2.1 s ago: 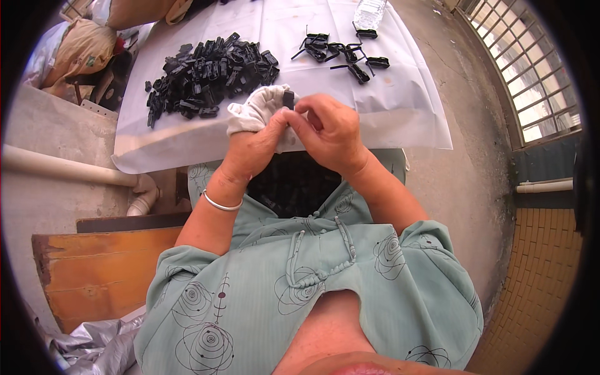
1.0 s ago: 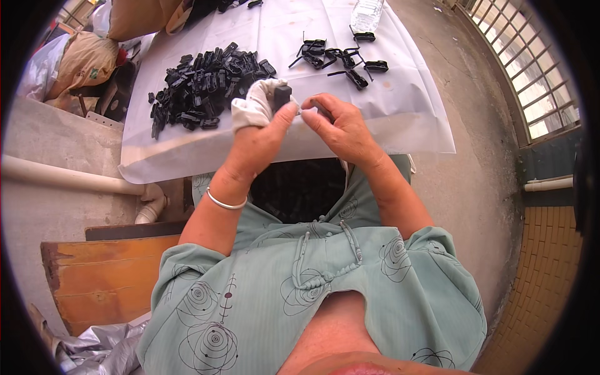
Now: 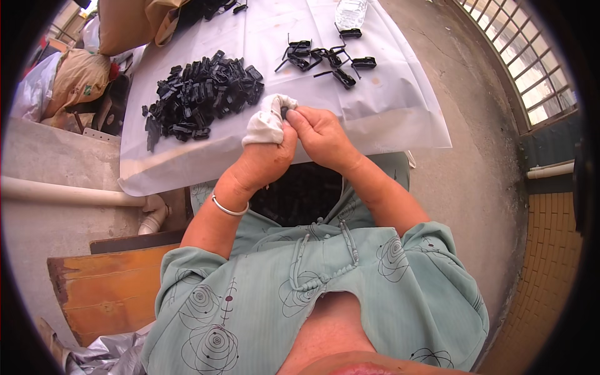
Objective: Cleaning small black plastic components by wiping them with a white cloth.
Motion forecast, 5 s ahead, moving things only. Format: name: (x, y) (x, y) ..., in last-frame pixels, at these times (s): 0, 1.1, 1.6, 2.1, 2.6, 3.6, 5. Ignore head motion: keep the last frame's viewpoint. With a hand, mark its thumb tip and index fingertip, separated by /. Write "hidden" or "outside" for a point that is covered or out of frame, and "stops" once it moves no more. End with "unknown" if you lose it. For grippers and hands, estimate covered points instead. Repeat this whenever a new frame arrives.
black plastic clip: (344, 79) (312, 100) (311, 104) (304, 105) (294, 103) (301, 110) (255, 38)
black plastic clip: (364, 63) (364, 63) (364, 63) (364, 63) (364, 63) (364, 63) (300, 108)
left hand: (289, 121)/(292, 103) (312, 106)/(315, 94) (301, 106)/(304, 92) (306, 119)/(307, 101) (302, 111)/(299, 89) (302, 115)/(309, 101) (302, 108)/(300, 91)
right hand: (289, 116)/(290, 128) (305, 133)/(308, 118) (305, 116)/(315, 113) (312, 112)/(316, 119) (314, 109)/(313, 116) (310, 108)/(317, 117) (311, 120)/(315, 111)

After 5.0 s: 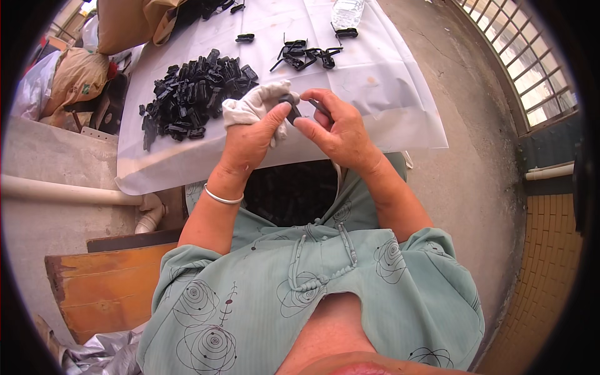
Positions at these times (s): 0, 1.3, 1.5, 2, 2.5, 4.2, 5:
small trimming knife: (319, 107) hidden hidden (309, 121) hidden hidden hidden
black plastic clip: (291, 108) (283, 107) (289, 109) (266, 104) (280, 111) hidden hidden
black plastic clip: (327, 59) (327, 59) (327, 59) (327, 59) (327, 59) (289, 108) (284, 110)
left hand: (291, 108)/(290, 90) (283, 116)/(283, 96) (289, 121)/(287, 96) (273, 105)/(276, 90) (287, 120)/(293, 102) (287, 117)/(289, 98) (290, 118)/(286, 96)
right hand: (301, 119)/(305, 110) (293, 115)/(298, 122) (291, 111)/(301, 123) (298, 125)/(298, 117) (294, 118)/(299, 120) (291, 124)/(302, 114) (293, 113)/(292, 121)

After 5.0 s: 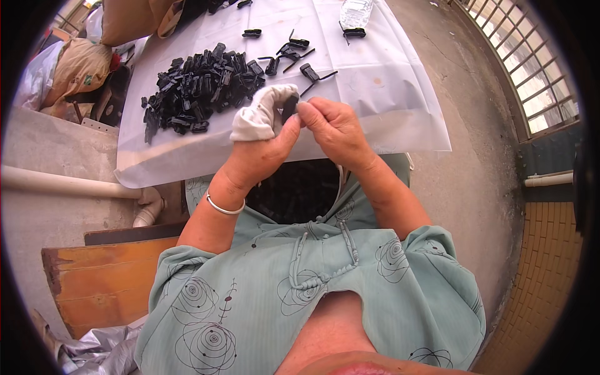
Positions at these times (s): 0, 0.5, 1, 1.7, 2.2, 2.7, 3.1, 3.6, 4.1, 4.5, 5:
small trimming knife: hidden hidden hidden (308, 115) (313, 98) (313, 105) (313, 110) (317, 109) hidden hidden hidden
black plastic clip: (309, 73) (309, 73) (309, 73) (278, 97) (295, 114) (291, 104) (275, 96) (289, 106) (287, 105) hidden hidden
black plastic clip: (354, 33) (354, 33) (354, 33) (354, 33) (354, 33) (354, 33) (354, 33) (354, 33) (354, 33) (354, 33) (337, 39)
left hand: (294, 114)/(291, 92) (287, 117)/(299, 103) (289, 117)/(296, 104) (271, 93)/(275, 87) (293, 111)/(296, 94) (294, 114)/(293, 95) (276, 97)/(280, 81) (288, 115)/(302, 97) (286, 112)/(295, 96) (243, 91)/(237, 63) (286, 91)/(287, 70)
right hand: (298, 109)/(297, 118) (296, 120)/(299, 110) (292, 111)/(298, 121) (297, 116)/(298, 110) (294, 101)/(302, 103) (294, 103)/(295, 117) (303, 113)/(304, 110) (296, 113)/(299, 115) (294, 106)/(295, 117) (362, 39)/(372, 34) (345, 46)/(347, 36)

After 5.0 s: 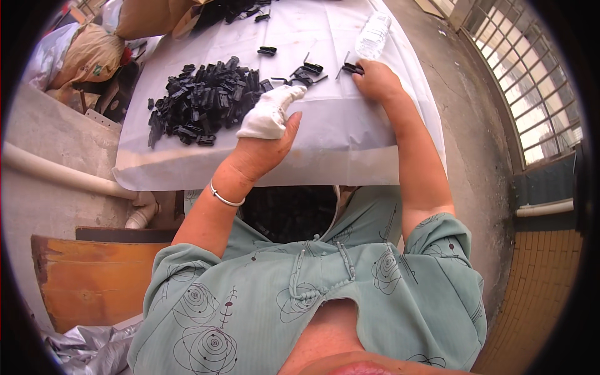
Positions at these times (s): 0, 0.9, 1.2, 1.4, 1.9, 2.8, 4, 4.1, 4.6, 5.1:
small trimming knife: hidden hidden hidden hidden (300, 134) hidden (320, 114) (324, 127) (297, 167) (302, 155)
black plastic clip: (352, 68) (272, 162) (272, 147) (274, 149) (254, 135) (264, 147) hidden hidden hidden hidden
black plastic clip: (283, 87) (283, 87) (283, 87) (283, 87) (283, 87) (283, 87) (291, 136) (310, 160) (286, 125) (284, 123)
left hand: (297, 114)/(301, 93) (292, 137)/(298, 122) (290, 144)/(292, 127) (287, 143)/(286, 123) (273, 128)/(271, 114) (279, 144)/(285, 131) (280, 134)/(295, 120) (292, 158)/(307, 149) (286, 126)/(287, 115) (286, 137)/(284, 117)
right hand: (356, 73)/(359, 63) (292, 133)/(303, 130) (292, 134)/(298, 140) (289, 133)/(293, 145) (288, 135)/(289, 134) (281, 140)/(286, 149) (312, 117)/(312, 113) (314, 134)/(312, 132) (285, 163)/(283, 151) (288, 127)/(294, 137)

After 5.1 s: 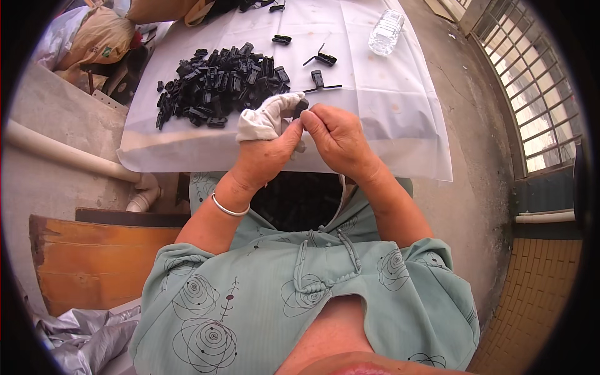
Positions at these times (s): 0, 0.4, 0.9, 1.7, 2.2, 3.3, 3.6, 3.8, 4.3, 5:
small trimming knife: (317, 140) (320, 132) (323, 124) (320, 122) (319, 122) (314, 120) (313, 119) (323, 122) hidden hidden
black plastic clip: (300, 109) (294, 116) (288, 109) (285, 97) (296, 73) stops
black plastic clip: (318, 80) (318, 80) (318, 80) (318, 80) (288, 102) (299, 115) (288, 99) (284, 104) (291, 112) (298, 110)
left hand: (302, 122)/(301, 103) (297, 125)/(296, 106) (292, 115)/(297, 98) (286, 107)/(288, 85) (281, 97)/(284, 91) (301, 123)/(303, 105) (294, 108)/(292, 89) (288, 106)/(290, 88) (293, 118)/(305, 106) (297, 118)/(305, 103)
right hand: (306, 112)/(310, 123) (295, 113)/(294, 129) (306, 129)/(309, 122) (305, 102)/(304, 110) (307, 122)/(306, 118) (303, 113)/(304, 126) (308, 120)/(311, 121) (311, 125)/(313, 119) (303, 122)/(306, 124) (302, 111)/(304, 124)

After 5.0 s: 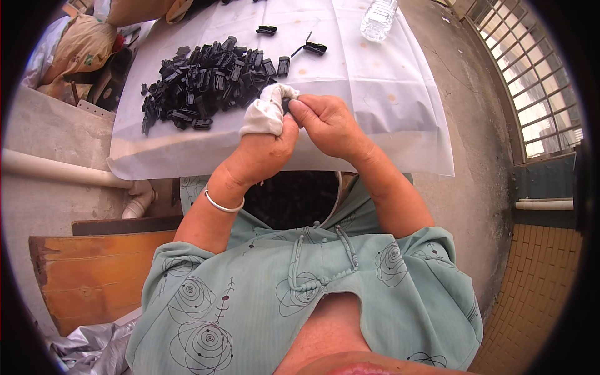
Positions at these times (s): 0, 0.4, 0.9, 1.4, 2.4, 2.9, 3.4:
small trimming knife: hidden hidden hidden (310, 117) (305, 129) hidden hidden
black plastic clip: (315, 48) (317, 48) (301, 136) (290, 139) (251, 119) (268, 134) (265, 121)
left hand: (286, 115)/(293, 98) (244, 87)/(233, 57) (299, 142)/(305, 119) (289, 138)/(290, 113) (261, 120)/(265, 97) (278, 134)/(287, 118) (269, 123)/(273, 103)
right hand: (290, 107)/(293, 119) (322, 53)/(329, 47) (312, 142)/(309, 122) (291, 118)/(299, 124) (291, 136)/(292, 132) (287, 126)/(291, 134) (272, 114)/(274, 127)

